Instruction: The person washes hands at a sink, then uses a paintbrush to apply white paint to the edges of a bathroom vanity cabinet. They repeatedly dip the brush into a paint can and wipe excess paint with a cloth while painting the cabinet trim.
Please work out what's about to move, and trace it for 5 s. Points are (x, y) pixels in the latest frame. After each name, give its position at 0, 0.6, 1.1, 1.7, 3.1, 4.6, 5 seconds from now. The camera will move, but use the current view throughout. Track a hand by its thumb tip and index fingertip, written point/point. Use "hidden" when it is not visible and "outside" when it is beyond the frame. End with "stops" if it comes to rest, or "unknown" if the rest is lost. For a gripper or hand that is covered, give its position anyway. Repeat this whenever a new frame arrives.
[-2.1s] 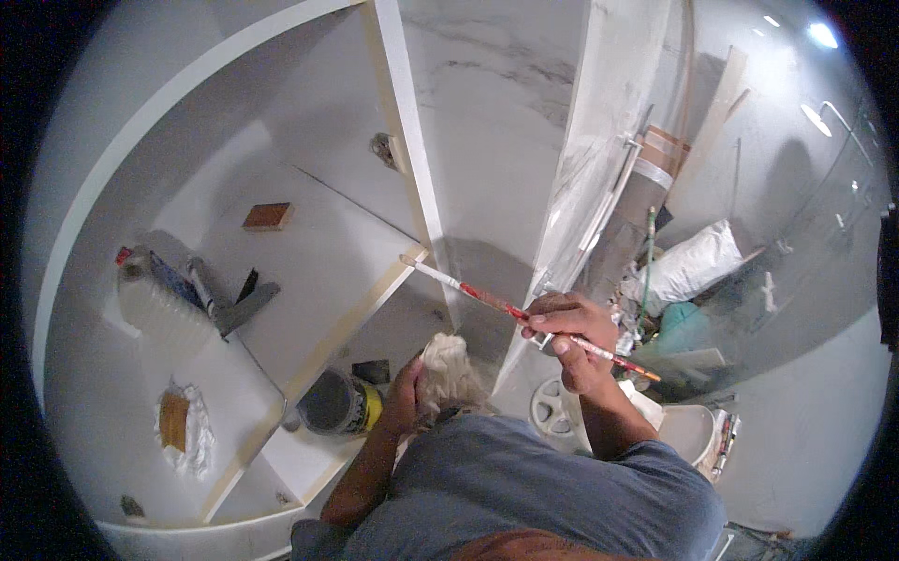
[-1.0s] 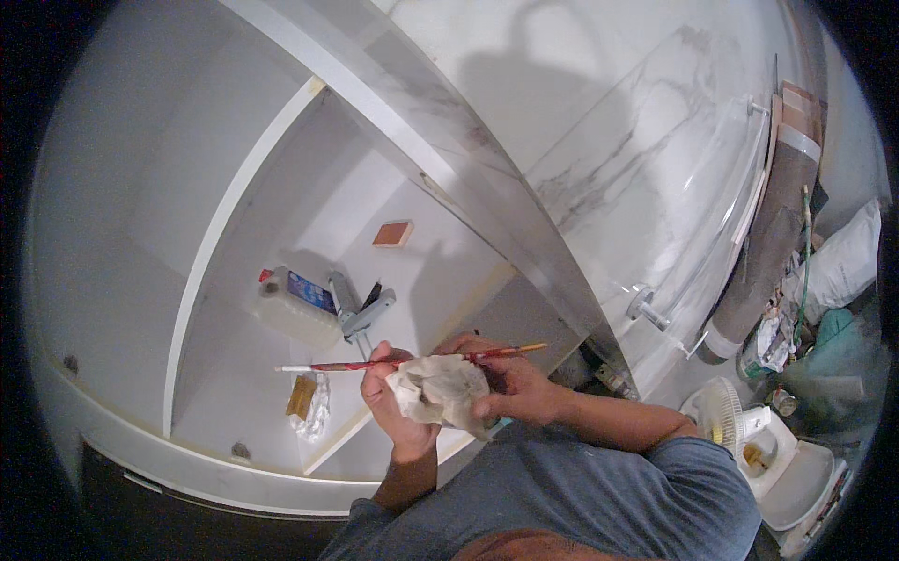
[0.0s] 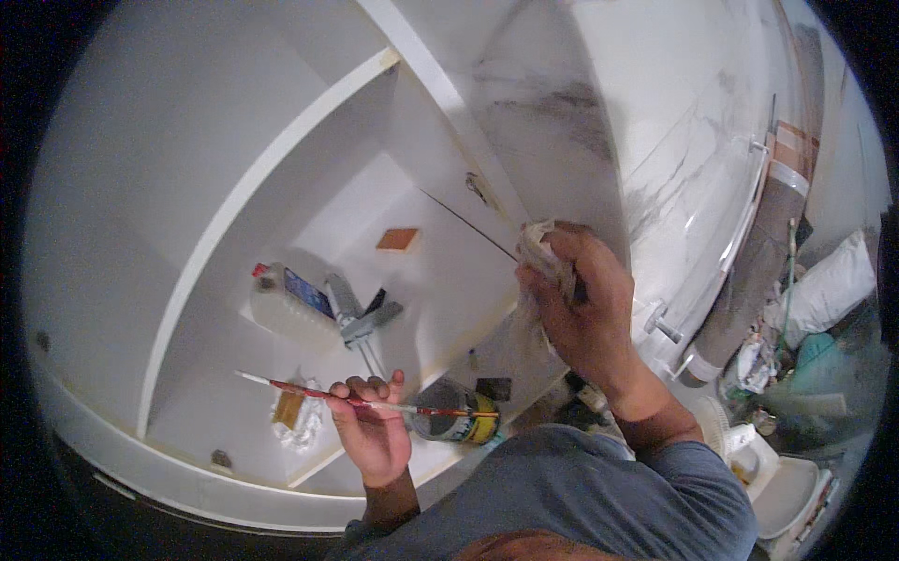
thin red paintbrush: (365, 403) (348, 435) (348, 435) (350, 438) (432, 406) (581, 412) (480, 403)
off-white cloth rag: (541, 278) (511, 236) (517, 221) (522, 234) (458, 419) (425, 503) (438, 477)
left hand: (327, 406)/(344, 393) (329, 441)/(340, 426) (332, 436)/(348, 435) (329, 440)/(350, 434) (447, 413)/(466, 403) (429, 479)/(440, 471) (421, 459)/(420, 454)
right hand: (532, 268)/(551, 238) (503, 143)/(489, 118) (508, 136)/(478, 112) (507, 160)/(486, 135) (434, 405)/(437, 396) (571, 408)/(567, 400) (465, 411)/(462, 406)

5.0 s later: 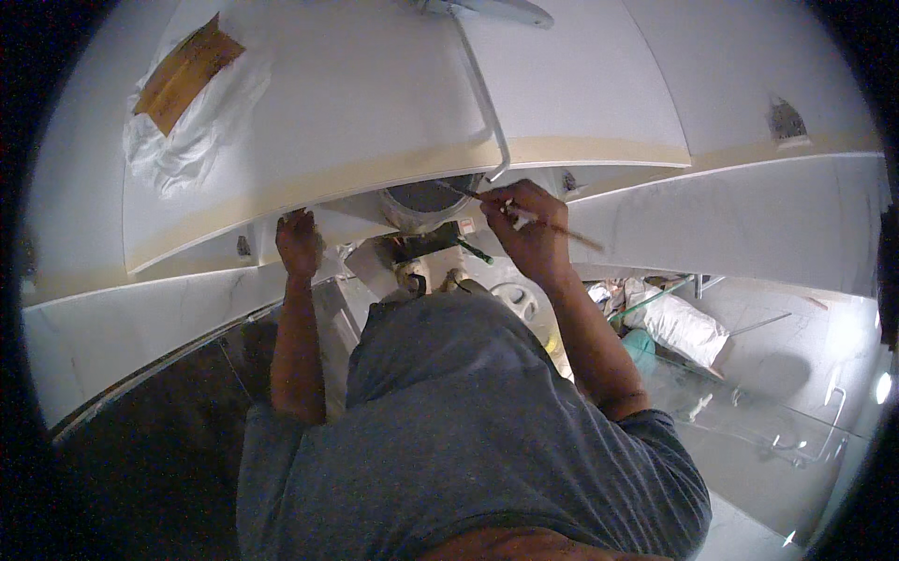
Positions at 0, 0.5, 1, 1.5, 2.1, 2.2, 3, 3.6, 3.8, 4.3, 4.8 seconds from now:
thin red paintbrush: (523, 213) hidden hidden hidden (537, 210) (535, 215) (503, 228) (668, 299) (783, 314) (801, 286) (795, 275)
left hand: (309, 217)/(308, 208) (313, 226)/(308, 216) (314, 231)/(309, 229) (313, 228)/(306, 224) (313, 218)/(305, 211) stops
right hand: (488, 208)/(489, 199) (459, 186)/(463, 178) (444, 190)/(449, 170) (455, 196)/(458, 179) (549, 212)/(552, 212) (551, 215)/(547, 217) (517, 232)/(518, 237) (702, 323)/(682, 303) (787, 340)/(787, 315) (805, 284)/(805, 278) (798, 274)/(798, 270)

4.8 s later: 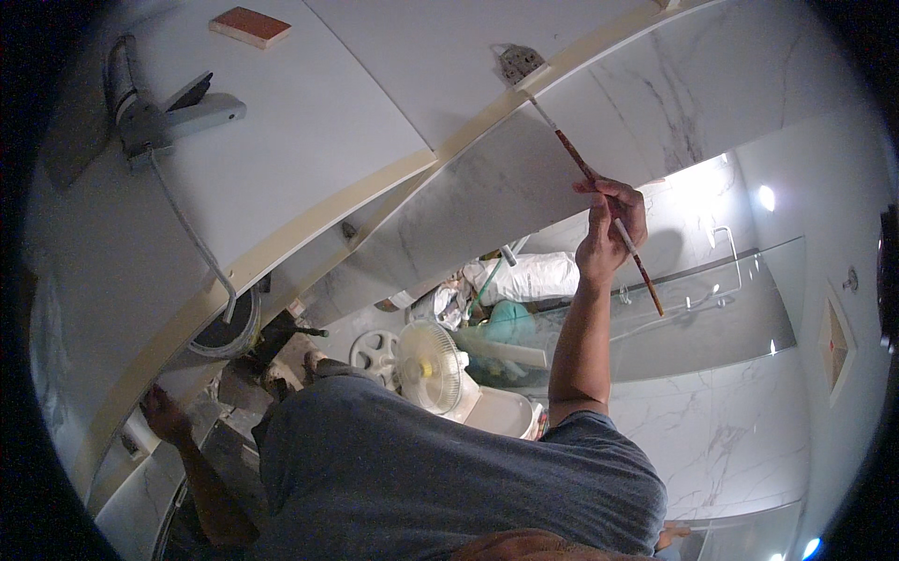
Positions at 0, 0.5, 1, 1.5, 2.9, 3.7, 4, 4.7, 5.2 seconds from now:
thin red paintbrush: (600, 194) (597, 193) (611, 190) (582, 212) (579, 211) (577, 210) (576, 209) (556, 223) (541, 231)
right hand: (601, 192)/(601, 187) (594, 190)/(594, 185) (609, 187)/(610, 180) (572, 203)/(574, 194) (572, 205)/(572, 198) (571, 204)/(572, 198) (569, 202)/(569, 196) (547, 216)/(548, 207) (530, 225)/(531, 214)

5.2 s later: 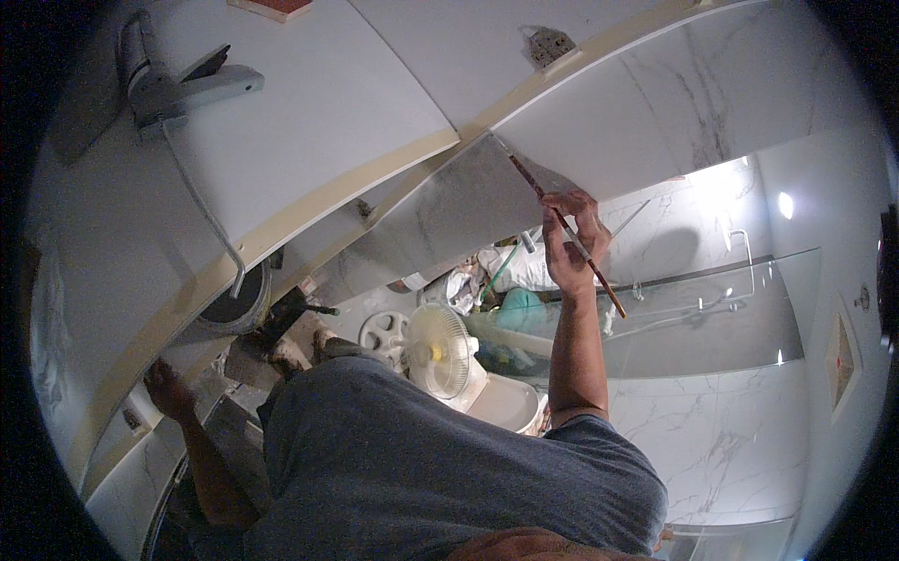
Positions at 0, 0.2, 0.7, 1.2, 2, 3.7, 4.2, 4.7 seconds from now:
thin red paintbrush: (562, 220) (560, 222) (545, 224) (544, 226) (532, 232) (565, 268) (563, 267) (557, 271)
off-white cloth rag: hidden hidden hidden hidden hidden (374, 285) (452, 190) (494, 98)
left hand: (164, 372)/(156, 359) (167, 371)/(159, 357) (167, 373)/(157, 357) (164, 372)/(156, 356) (166, 371)/(156, 355) (384, 269)/(366, 231) (483, 136)/(451, 153) (554, 41)/(487, 72)
right hand: (551, 213)/(553, 202) (550, 211)/(550, 204) (534, 217)/(535, 206) (533, 219)/(532, 208) (522, 224)/(522, 215) (576, 275)/(562, 267) (576, 278)/(560, 271) (566, 276)/(552, 272)

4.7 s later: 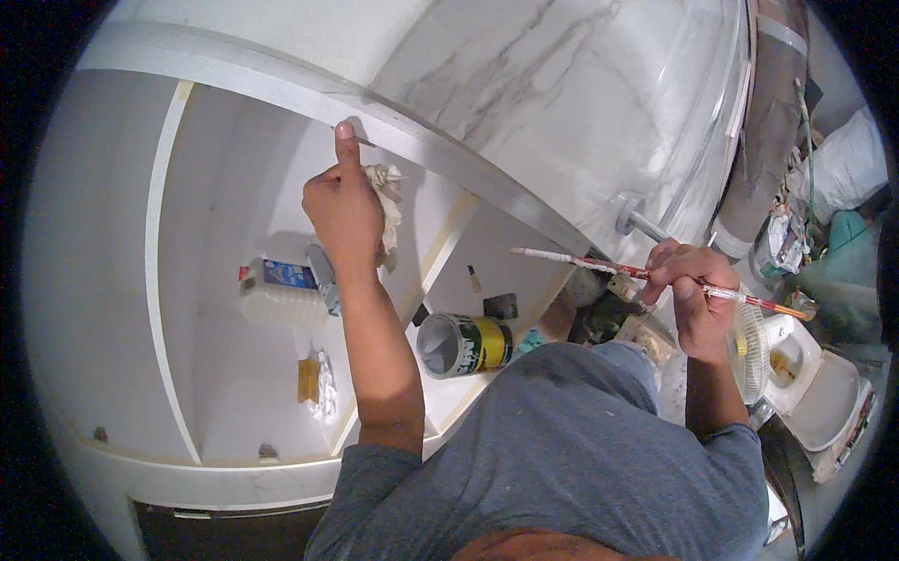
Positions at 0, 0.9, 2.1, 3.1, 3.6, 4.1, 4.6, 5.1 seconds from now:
thin red paintbrush: (663, 279) (668, 272) (476, 340) (555, 341) (596, 344) (558, 344) (532, 309) (526, 311)
off-white cloth rag: (385, 208) (435, 244) (464, 405) (482, 369) (492, 356) (506, 337) stops
open black and yellow paint can: (465, 345) (465, 345) (474, 348) (496, 329) (506, 312) (513, 294) stops
left hand: (348, 126)/(366, 201) (416, 175)/(414, 233) (438, 369)/(448, 367) (467, 344)/(462, 339) (479, 329)/(467, 324) (490, 315)/(475, 309) stops
right hand: (678, 285)/(661, 281) (682, 276)/(664, 276) (465, 344)/(464, 335) (551, 342)/(553, 340) (600, 346)/(595, 341) (551, 343)/(549, 334) (520, 302)/(520, 290) (516, 307)/(514, 293)

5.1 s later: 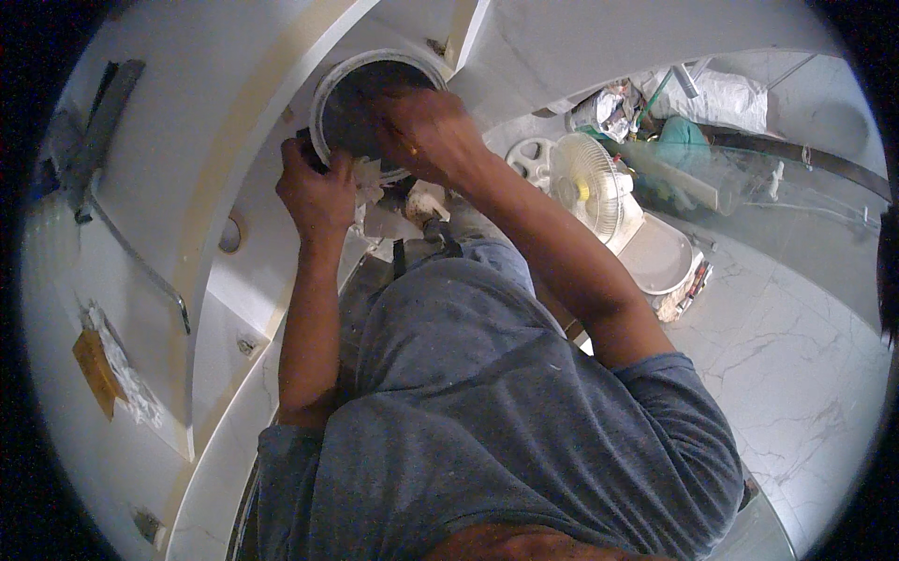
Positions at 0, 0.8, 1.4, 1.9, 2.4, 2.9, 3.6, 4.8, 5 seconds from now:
thin red paintbrush: (400, 135) (484, 100) (506, 114) (798, 52) (739, 23) (728, 67) stops
open black and yellow paint can: (377, 116) (380, 110) (387, 113) (399, 112) stops
left hand: (341, 150)/(314, 144) (343, 141)/(315, 131) (349, 141)/(322, 133) (349, 142)/(340, 143) (352, 138)/(332, 137) (339, 144)/(336, 148) (339, 142)/(334, 145) (362, 144)/(339, 135) (354, 148)/(343, 129)
right hand: (384, 128)/(379, 109) (502, 99)/(481, 96) (573, 119)/(554, 118) (835, 156)/(841, 141) (716, 16)/outside (662, 6)/(683, 4) (657, 9)/(681, 5) (657, 9)/(674, 5) (659, 7)/(681, 4)

